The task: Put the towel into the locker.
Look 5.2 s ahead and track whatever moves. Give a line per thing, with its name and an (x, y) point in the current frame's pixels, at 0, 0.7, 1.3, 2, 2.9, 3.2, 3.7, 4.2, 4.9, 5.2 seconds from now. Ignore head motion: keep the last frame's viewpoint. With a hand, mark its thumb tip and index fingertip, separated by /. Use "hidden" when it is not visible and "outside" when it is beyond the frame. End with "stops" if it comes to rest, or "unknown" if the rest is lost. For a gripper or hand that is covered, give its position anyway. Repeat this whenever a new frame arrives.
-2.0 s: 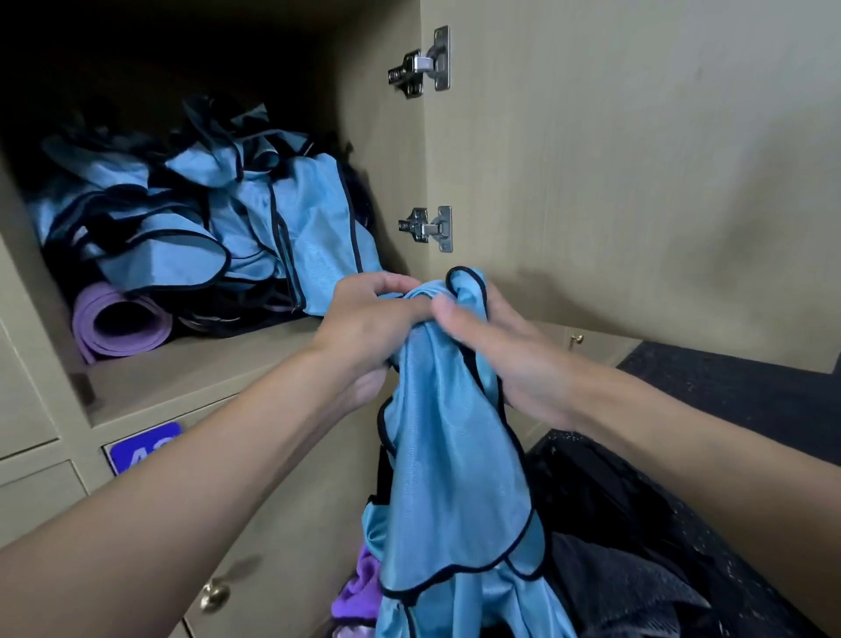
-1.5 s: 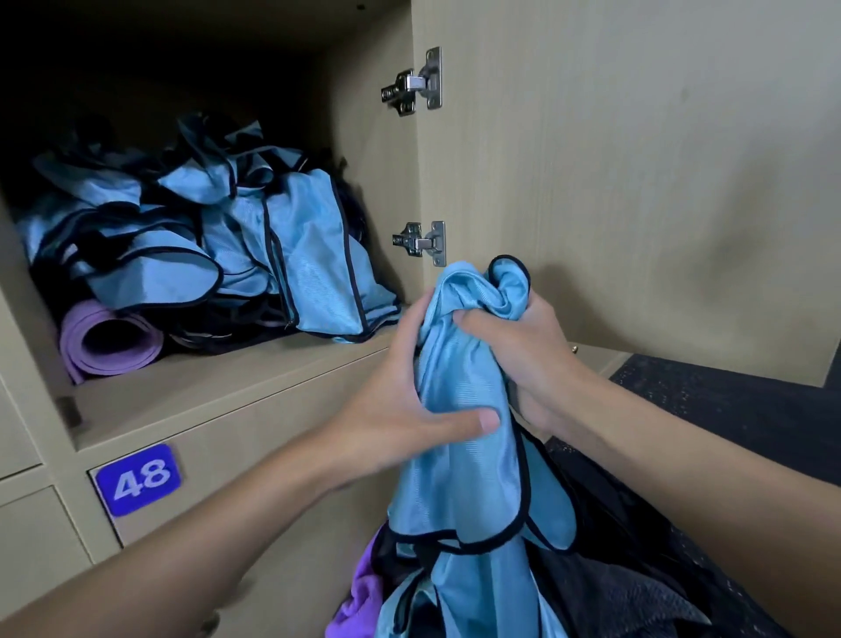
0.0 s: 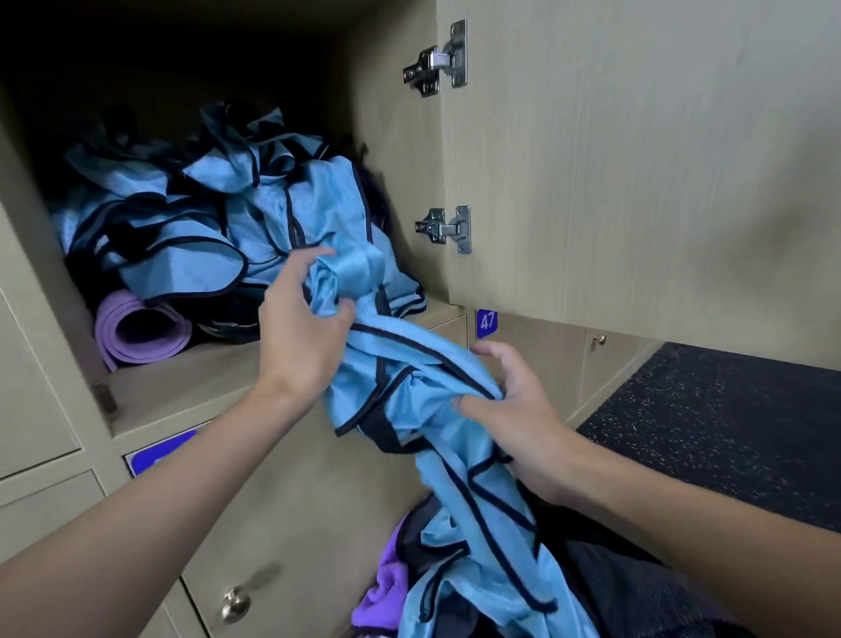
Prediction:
light blue black-trimmed towel: (414, 381) (445, 360) (423, 351) (454, 337) (386, 188) (309, 41) hidden hidden hidden hidden
light blue black-trimmed towel: (467, 592) (467, 592) (467, 592) (467, 592) (467, 592) (467, 592) (467, 592) (467, 592) (532, 631) outside
left hand: (351, 299)/(340, 255) (447, 323)/(417, 278) (398, 292)/(376, 252) (418, 273)/(442, 246) (295, 237)/(257, 188) (295, 230)/(260, 192) (291, 220)/(251, 183) (413, 366)/(398, 353) (464, 611)/(452, 581) (457, 595)/(455, 569)
right hand: (452, 409)/(462, 349) (455, 343)/(417, 325) (462, 329)/(462, 319) (445, 297)/(442, 283) (389, 161)/(395, 153) (286, 32)/(321, 33) (214, 95)/(227, 81) (429, 356)/(419, 357) (515, 618)/(542, 549) (547, 637)/(541, 615)

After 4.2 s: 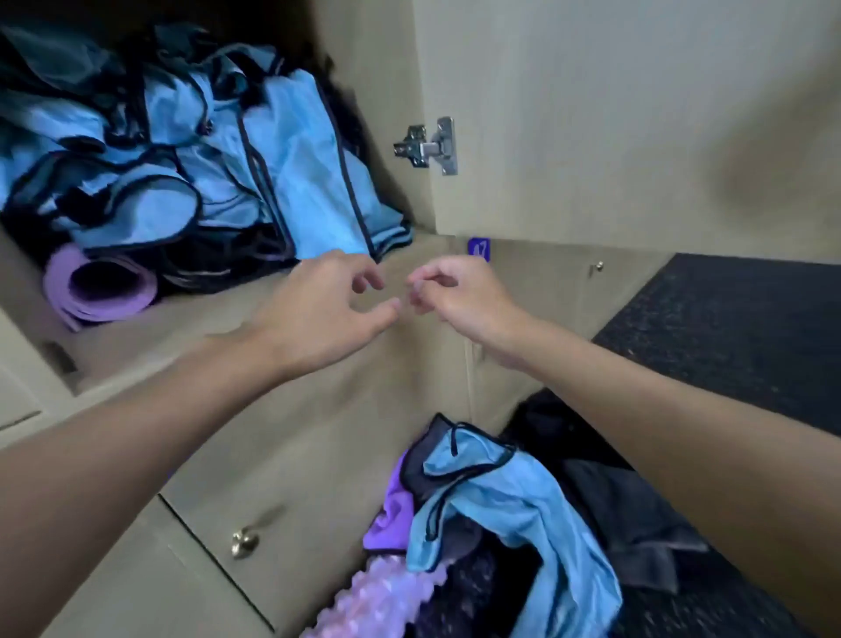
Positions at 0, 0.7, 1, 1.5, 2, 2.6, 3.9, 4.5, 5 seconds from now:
light blue black-trimmed towel: (519, 500) (535, 546) (533, 559) (541, 533) (511, 506) (498, 505) (452, 396) (459, 365) (356, 190)
left hand: (401, 303)/(384, 291) (472, 534)/(459, 509) (464, 521)/(461, 498) (498, 398)/(498, 404) (463, 397)/(474, 372) (490, 382)/(496, 365) (437, 339)/(440, 316) (449, 364)/(446, 313) (288, 285)/(284, 255)
right hand: (418, 292)/(408, 293) (520, 536)/(545, 474) (551, 550)/(545, 531) (506, 439)/(499, 428) (466, 430)/(494, 367) (457, 421)/(493, 388) (455, 389)/(478, 331) (441, 329)/(475, 292) (358, 166)/(381, 127)

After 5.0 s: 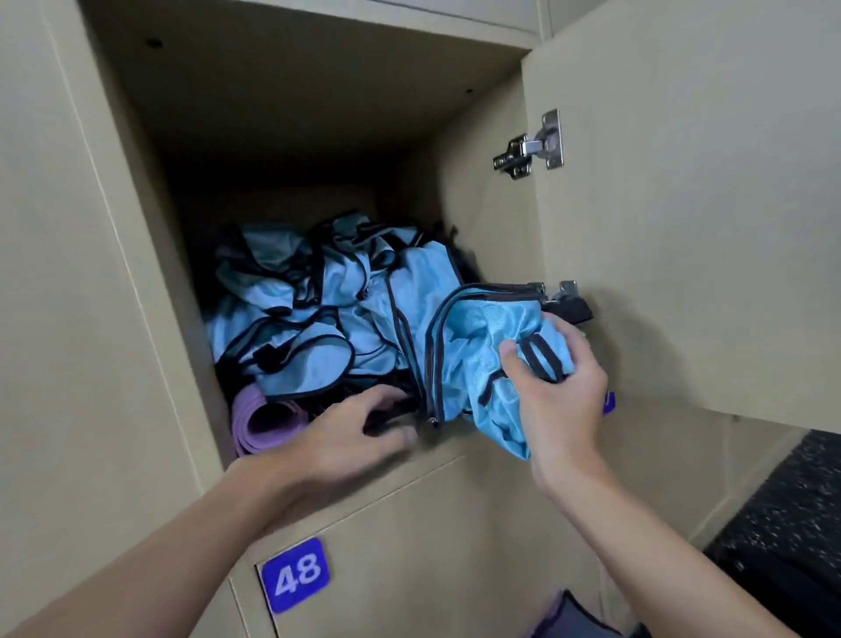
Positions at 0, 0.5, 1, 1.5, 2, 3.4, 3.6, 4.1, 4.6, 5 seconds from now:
light blue black-trimmed towel: (497, 362) (435, 213) (287, 243) (287, 243) hidden hidden hidden hidden hidden hidden
purple and gray towel: (576, 621) (576, 621) (576, 621) (576, 621) (576, 621) (589, 544) (576, 451) (525, 303) (349, 197) (339, 228)
left hand: (422, 439)/(415, 403) (403, 467)/(397, 432) (403, 462)/(393, 423) (401, 461)/(400, 449) outside (546, 529)/(555, 498) (489, 465)/(503, 462) (429, 468)/(414, 434) (422, 463)/(411, 423) (426, 465)/(410, 430)
right hand: (498, 339)/(525, 313) (430, 209)/(472, 194) (304, 244)/(329, 201) (407, 328)/(392, 317) outside (580, 538)/(592, 497) (565, 471)/(616, 413) (507, 323)/(565, 270) (337, 189)/(386, 164) (365, 242)/(391, 201)

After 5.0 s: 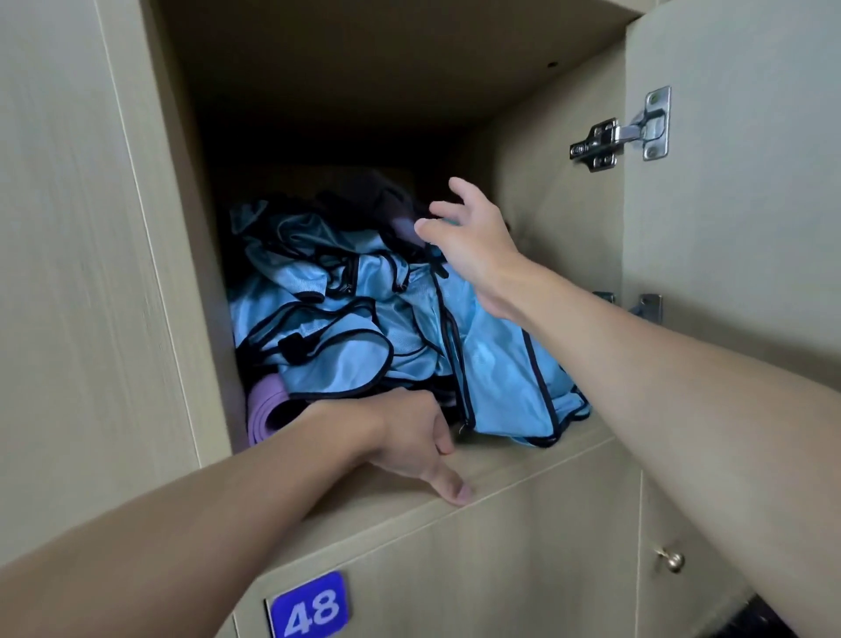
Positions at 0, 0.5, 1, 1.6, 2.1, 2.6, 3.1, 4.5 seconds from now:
dark gray striped towel: outside outside outside outside outside outside (769, 462) (428, 197)
left hand: (473, 498)/(450, 449) (496, 488)/(497, 466) outside outside outside (772, 578)/(772, 547) (633, 320)/(632, 314) (444, 347)/(419, 295)
right hand: (421, 227)/(453, 183) (552, 384)/(554, 342) outside outside outside outside (653, 442)/(740, 326) (416, 226)/(438, 183)

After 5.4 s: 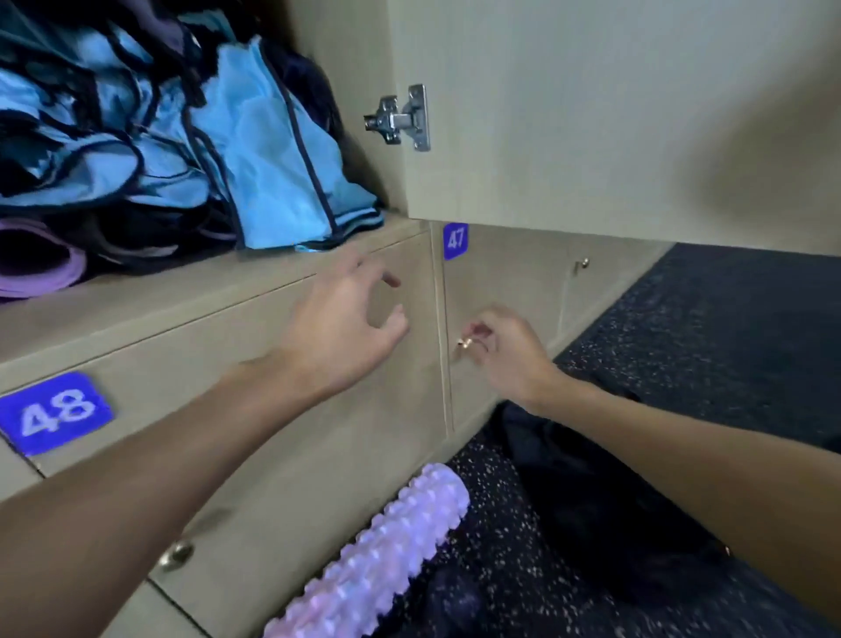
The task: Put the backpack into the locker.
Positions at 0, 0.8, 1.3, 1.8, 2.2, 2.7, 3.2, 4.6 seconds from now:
black backpack: (605, 487) (605, 487) (610, 516) (617, 516) (613, 531) (601, 523) (520, 364) (126, 33)
left hand: (402, 311)/(398, 290) (534, 580)/(502, 528) (579, 503)/(543, 459) (604, 506)/(555, 475) (606, 521)/(562, 481) (582, 435)/(527, 382) (274, 187)/(251, 183) (191, 281)/(144, 289)
right hand: (475, 347)/(464, 345) (612, 518)/(639, 449) (606, 537)/(637, 484) (609, 534)/(670, 476) (625, 545)/(660, 482) (589, 479)/(605, 406) (510, 253)/(537, 127) outside

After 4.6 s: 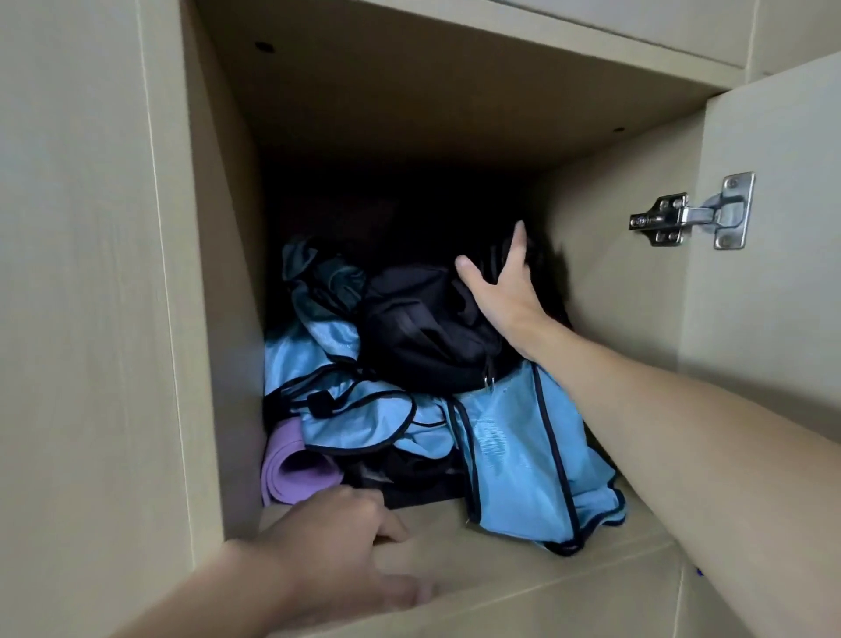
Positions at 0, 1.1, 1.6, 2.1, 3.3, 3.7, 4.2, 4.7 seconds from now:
black backpack: (434, 309) (400, 331) (367, 323) (366, 325) hidden hidden hidden (388, 479)
left hand: (434, 588)/(382, 550) (435, 599)/(410, 529) (436, 598)/(410, 527) (440, 597)/(411, 529) outside unknown
right hand: (459, 254)/(519, 223) (429, 279)/(462, 247) (366, 322)/(392, 264) (370, 333)/(395, 276) outside outside outside outside

